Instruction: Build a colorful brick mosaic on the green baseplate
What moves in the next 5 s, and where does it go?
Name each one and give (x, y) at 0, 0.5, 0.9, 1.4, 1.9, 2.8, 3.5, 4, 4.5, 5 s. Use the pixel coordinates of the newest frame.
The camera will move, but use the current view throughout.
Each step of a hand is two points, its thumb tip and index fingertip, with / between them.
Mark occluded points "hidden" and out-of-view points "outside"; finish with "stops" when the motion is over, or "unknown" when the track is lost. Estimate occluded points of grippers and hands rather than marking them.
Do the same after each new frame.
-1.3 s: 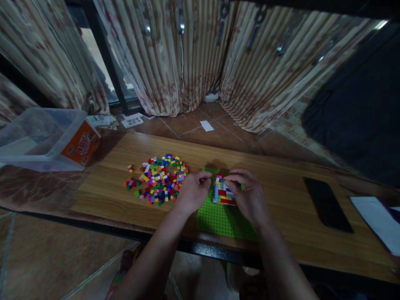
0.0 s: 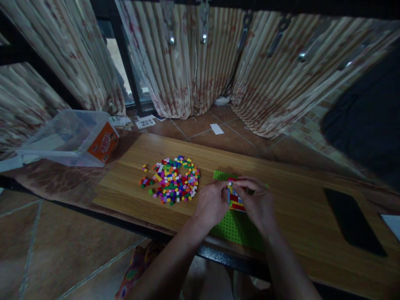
small green brick: hidden hidden hidden hidden (232, 175) (232, 176) (227, 184) stops
small yellow brick: hidden hidden hidden hidden (227, 175) (228, 176) (223, 184) (225, 185) stops
left hand: (225, 190)/(233, 187) (180, 168)/(184, 164) (183, 169)/(187, 162) (182, 169)/(185, 165) (234, 180)/(229, 175) (232, 180)/(231, 177) (224, 188)/(229, 183) (225, 189)/(231, 186) stops
right hand: (235, 185)/(232, 185) (238, 184)/(235, 183) (239, 183)/(236, 183) (239, 183)/(236, 183) (237, 182)/(232, 176) (245, 181)/(242, 178) (239, 184)/(230, 184) (242, 185)/(238, 182) (239, 182)/(240, 179) (237, 182)/(236, 182)

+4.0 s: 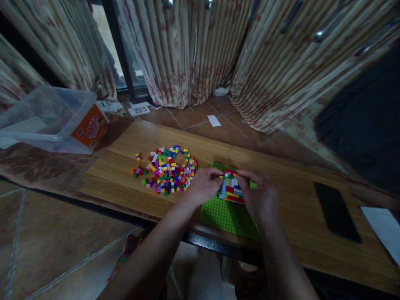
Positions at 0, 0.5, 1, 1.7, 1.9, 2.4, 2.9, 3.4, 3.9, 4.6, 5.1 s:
small yellow brick: (221, 177) (221, 178) (222, 178) (229, 173) (230, 174) (220, 171) (222, 174) (221, 174) (221, 174) (223, 174) (232, 179)
left hand: (221, 180)/(227, 177) (221, 181)/(228, 179) (222, 182)/(229, 179) (233, 177)/(234, 172) (233, 177)/(234, 175) (220, 173)/(224, 170) (220, 176)/(226, 175) (221, 177)/(226, 176) (220, 177)/(226, 177) (221, 177)/(228, 175) (230, 180)/(234, 180)
right hand: (238, 177)/(235, 174) (235, 174)/(236, 171) (233, 174)/(232, 174) (233, 175)/(227, 175) (234, 175)/(228, 176) (244, 174)/(240, 174) (239, 176)/(234, 179) (238, 176)/(232, 182) (241, 173)/(239, 174) (237, 173)/(235, 172) (239, 172)/(235, 170)

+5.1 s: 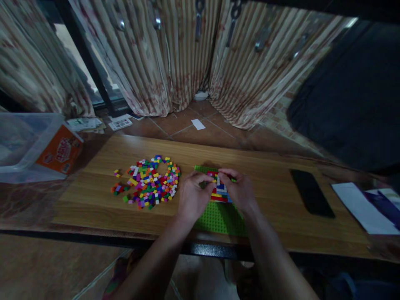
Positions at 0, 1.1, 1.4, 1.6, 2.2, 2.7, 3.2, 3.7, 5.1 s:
left hand: (212, 183)/(216, 181) (214, 186)/(216, 184) (214, 186)/(217, 183) (214, 186)/(216, 183) (213, 184)/(216, 175) (211, 183)/(216, 174) (209, 185)/(214, 176) (213, 189)/(214, 175) (212, 184)/(218, 171)
right hand: (220, 173)/(217, 172) (220, 173)/(217, 172) (219, 174)/(217, 172) (220, 174)/(217, 172) (218, 175)/(216, 172) (217, 176)/(216, 173) (218, 177)/(215, 171) (220, 176)/(217, 171) (219, 182)/(212, 180)

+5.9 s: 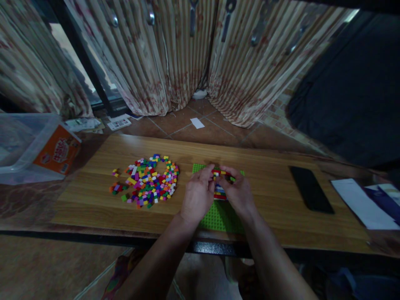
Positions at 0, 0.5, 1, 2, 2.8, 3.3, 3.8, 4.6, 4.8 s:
small pale pink brick: hidden hidden hidden (171, 194) (207, 178) (210, 178) stops
left hand: (211, 181)/(214, 165) (211, 180)/(213, 163) (184, 164)/(183, 153) (147, 157)/(144, 154) (204, 182)/(212, 180) (208, 183)/(217, 183) (209, 183)/(216, 182) (205, 182)/(211, 180) (191, 173)/(196, 174)
right hand: (217, 176)/(218, 168) (217, 177)/(218, 169) (233, 166)/(232, 162) (175, 194)/(169, 198) (213, 179)/(210, 182) (216, 177)/(213, 178) (216, 175)/(215, 178) (218, 174)/(216, 176) (224, 171)/(222, 174)

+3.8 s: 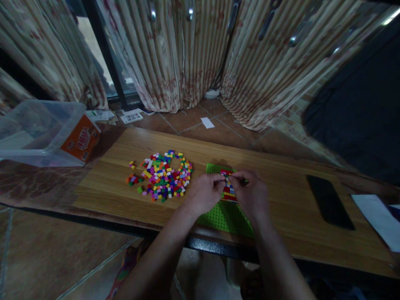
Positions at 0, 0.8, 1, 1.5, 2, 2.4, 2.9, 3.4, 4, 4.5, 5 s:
small red brick: hidden hidden hidden hidden (189, 177) (224, 175) (228, 175) (229, 176) hidden hidden hidden
left hand: (225, 183)/(231, 183) (221, 182)/(226, 181) (207, 172)/(211, 173) (183, 184)/(186, 185) (189, 181)/(191, 184) (220, 180)/(225, 181) (224, 183)/(229, 171) (223, 182)/(231, 169) (223, 181)/(228, 162) (199, 170)/(205, 161) (181, 185)/(189, 185)
right hand: (232, 176)/(230, 179) (234, 175)/(231, 177) (241, 173)/(238, 176) (237, 175)/(236, 177) (237, 174)/(235, 176) (243, 173)/(240, 176) (243, 175)/(238, 177) (235, 177)/(232, 177) (232, 179)/(230, 179) (241, 176)/(238, 177) (236, 176)/(235, 177)

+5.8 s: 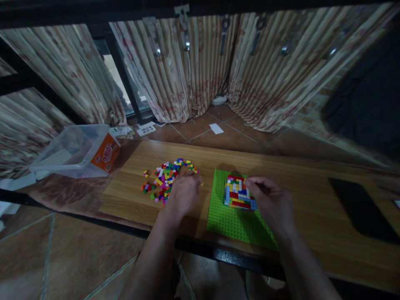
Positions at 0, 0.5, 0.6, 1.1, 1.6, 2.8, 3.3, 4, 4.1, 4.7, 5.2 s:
small white brick: (201, 183) (232, 184) (231, 184) (233, 183) (233, 183) hidden hidden hidden hidden hidden hidden
small pink brick: hidden hidden hidden hidden hidden hidden hidden (224, 183) (229, 183) (235, 183) (234, 184)
left hand: (198, 184)/(202, 188) (229, 183)/(238, 185) (229, 183)/(237, 185) (230, 184)/(239, 176) (229, 184)/(237, 173) (225, 183)/(231, 170) (197, 186)/(205, 185) (221, 185)/(228, 186) (226, 186)/(233, 187) (231, 186)/(235, 187) (228, 185)/(235, 183)
right hand: (247, 181)/(245, 182) (255, 183)/(253, 185) (256, 184)/(253, 187) (253, 186)/(250, 188) (243, 180)/(242, 175) (237, 181)/(236, 176) (252, 180)/(249, 176) (254, 179)/(250, 177) (254, 179)/(250, 176) (254, 180)/(249, 178) (239, 181)/(239, 175)

